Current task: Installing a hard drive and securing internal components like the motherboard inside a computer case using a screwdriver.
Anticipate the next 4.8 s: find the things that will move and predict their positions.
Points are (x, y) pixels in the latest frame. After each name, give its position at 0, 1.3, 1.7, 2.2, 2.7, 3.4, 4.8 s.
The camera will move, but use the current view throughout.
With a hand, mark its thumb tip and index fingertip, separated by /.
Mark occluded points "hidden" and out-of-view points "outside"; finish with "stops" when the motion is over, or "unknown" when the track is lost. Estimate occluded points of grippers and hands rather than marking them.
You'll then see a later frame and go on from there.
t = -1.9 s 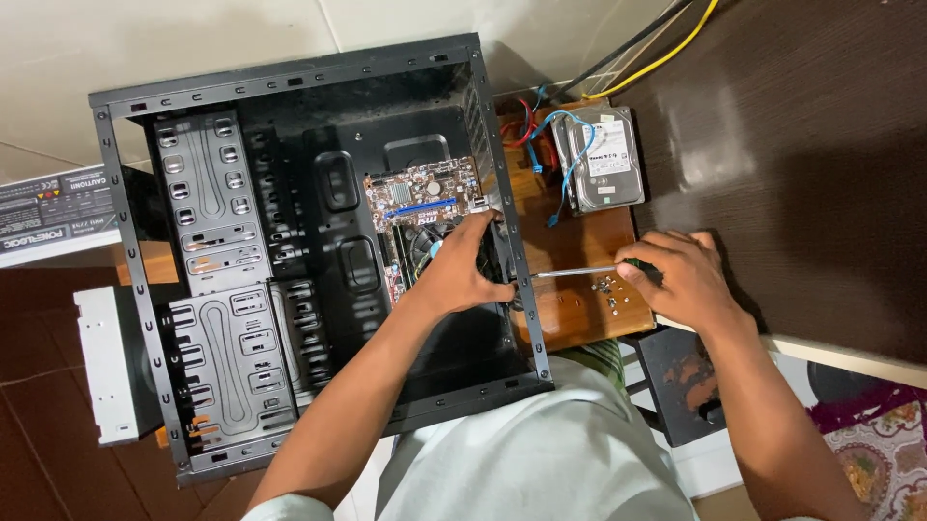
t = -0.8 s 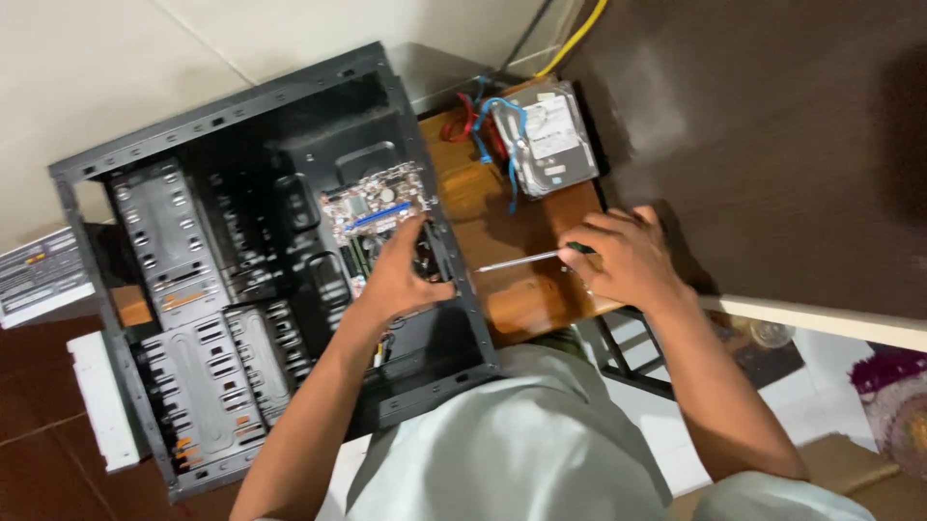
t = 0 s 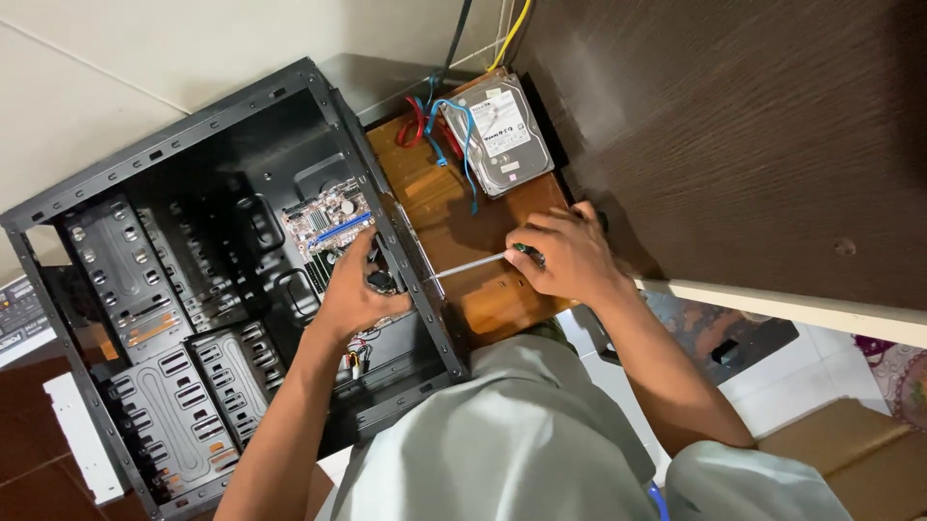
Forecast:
right hand: (511, 253)/(516, 248) (505, 250)/(512, 247) (506, 254)/(511, 251) (520, 259)/(513, 237) (510, 257)/(500, 239) (510, 260)/(498, 245) (524, 244)/(518, 234)

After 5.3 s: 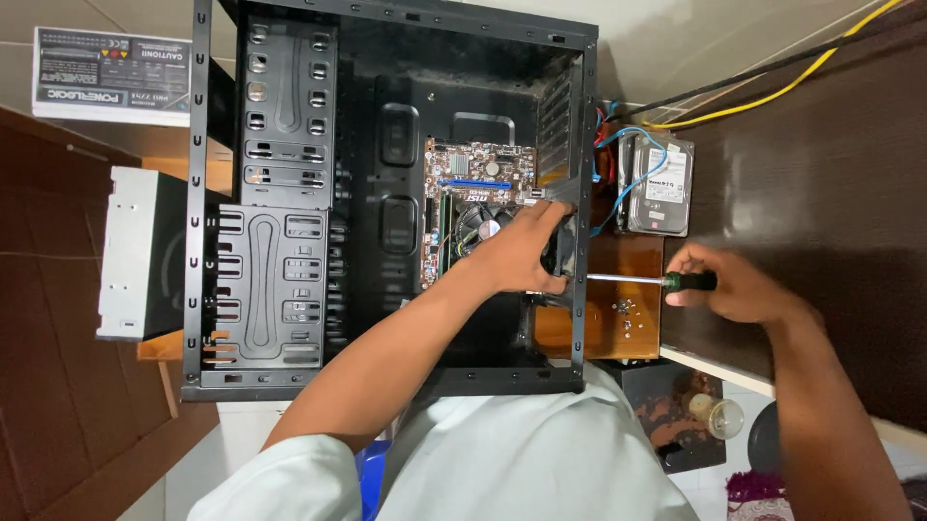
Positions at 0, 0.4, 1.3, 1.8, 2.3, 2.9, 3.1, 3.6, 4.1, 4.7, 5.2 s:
right hand: (670, 300)/(668, 280) (677, 294)/(664, 282) (675, 289)/(664, 286) (681, 303)/(685, 275) (689, 286)/(679, 282) (686, 310)/(693, 280) (683, 304)/(685, 279) (686, 320)/(680, 269) (696, 313)/(704, 286) (696, 307)/(694, 263) (736, 300)/(735, 277)

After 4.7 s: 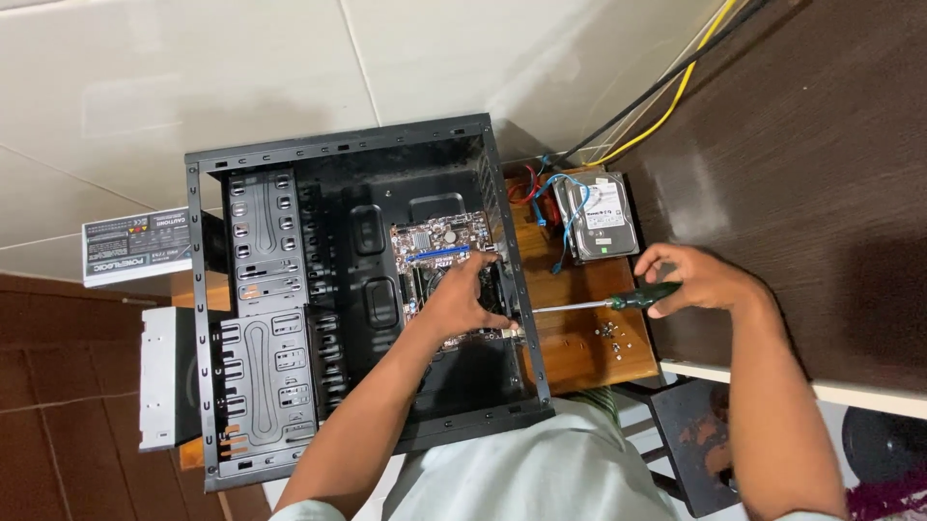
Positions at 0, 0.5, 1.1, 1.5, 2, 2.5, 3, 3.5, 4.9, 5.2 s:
left hand: (510, 331)/(496, 264) (512, 329)/(495, 263) (508, 335)/(491, 268) (511, 332)/(494, 264) (493, 327)/(493, 258) (491, 326)/(495, 258) (507, 333)/(495, 266) stops
right hand: (649, 316)/(639, 277) (682, 301)/(675, 281) (696, 280)/(688, 275) (692, 286)/(685, 275) (685, 289)/(686, 262) (689, 288)/(680, 268) (693, 278)/(688, 271) (689, 286)/(688, 265) (680, 290)/(675, 270) (683, 288)/(678, 279)

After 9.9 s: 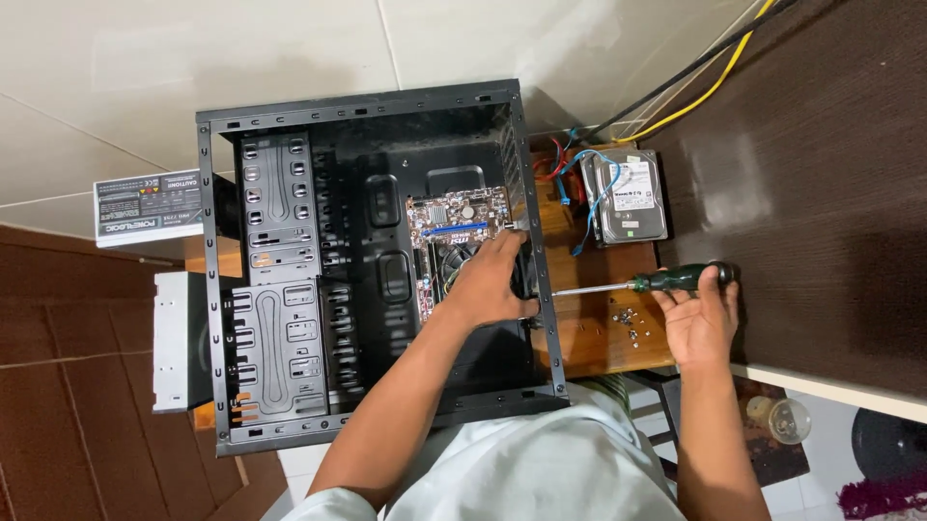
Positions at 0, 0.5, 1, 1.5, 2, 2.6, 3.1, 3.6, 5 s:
green-handled screwdriver: (640, 284) (641, 282) (645, 285) (636, 318) (654, 329) (587, 285) (597, 273) (605, 282) (588, 341)
left hand: (539, 307)/(525, 237) (535, 308)/(525, 237) (531, 310)/(525, 237) (531, 310)/(523, 236) (522, 335)/(517, 289) (512, 354)/(500, 360) (511, 345)/(510, 334) (511, 351)/(511, 336) (544, 405)/(556, 396)
right hand: (716, 271)/(722, 275) (724, 276)/(724, 255) (731, 263)/(721, 273) (693, 315)/(679, 322) (638, 395)/(633, 353) (592, 320)/(596, 323) (603, 314)/(601, 306) (617, 310)/(612, 307) (551, 405)/(570, 384)

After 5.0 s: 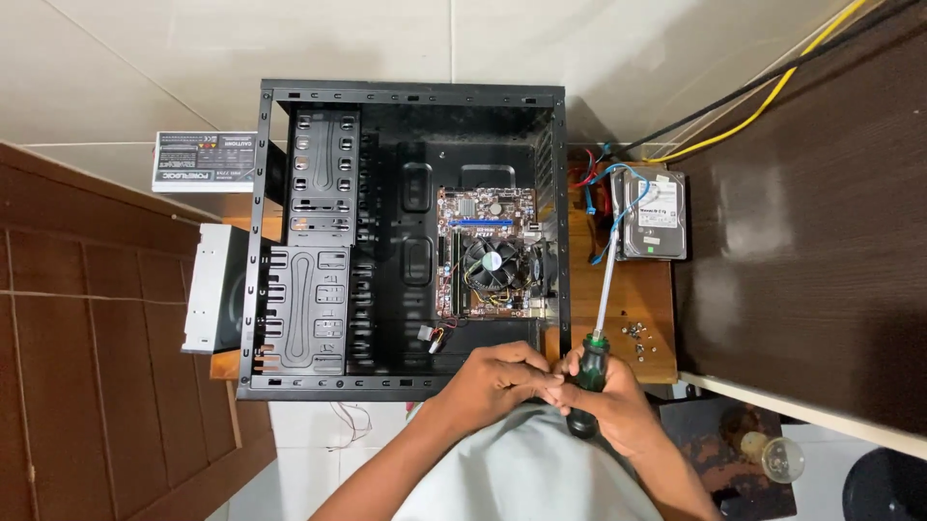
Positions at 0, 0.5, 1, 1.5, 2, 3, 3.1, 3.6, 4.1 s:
green-handled screwdriver: (597, 337) (556, 338) (522, 361) (515, 366) (518, 369) (563, 371) (565, 368) (655, 323) (659, 288)
small silver screw: hidden (490, 312) (442, 303) (440, 300) (441, 302) (478, 323) (482, 320) (581, 268) (585, 247)
left hand: (548, 389)/(561, 381) (484, 328)/(486, 310) (429, 293)/(443, 298) (439, 298)/(446, 301) (437, 297)/(445, 300) (473, 324)/(482, 309) (478, 322)/(483, 312) (576, 267)/(581, 269) (581, 247)/(581, 250)
right hand: (553, 392)/(573, 376) (556, 370)/(554, 368) (540, 396)/(530, 351) (533, 397)/(521, 355) (544, 398)/(534, 373) (580, 394)/(577, 367) (582, 391)/(581, 364) (673, 348)/(680, 323) (675, 308)/(676, 285)

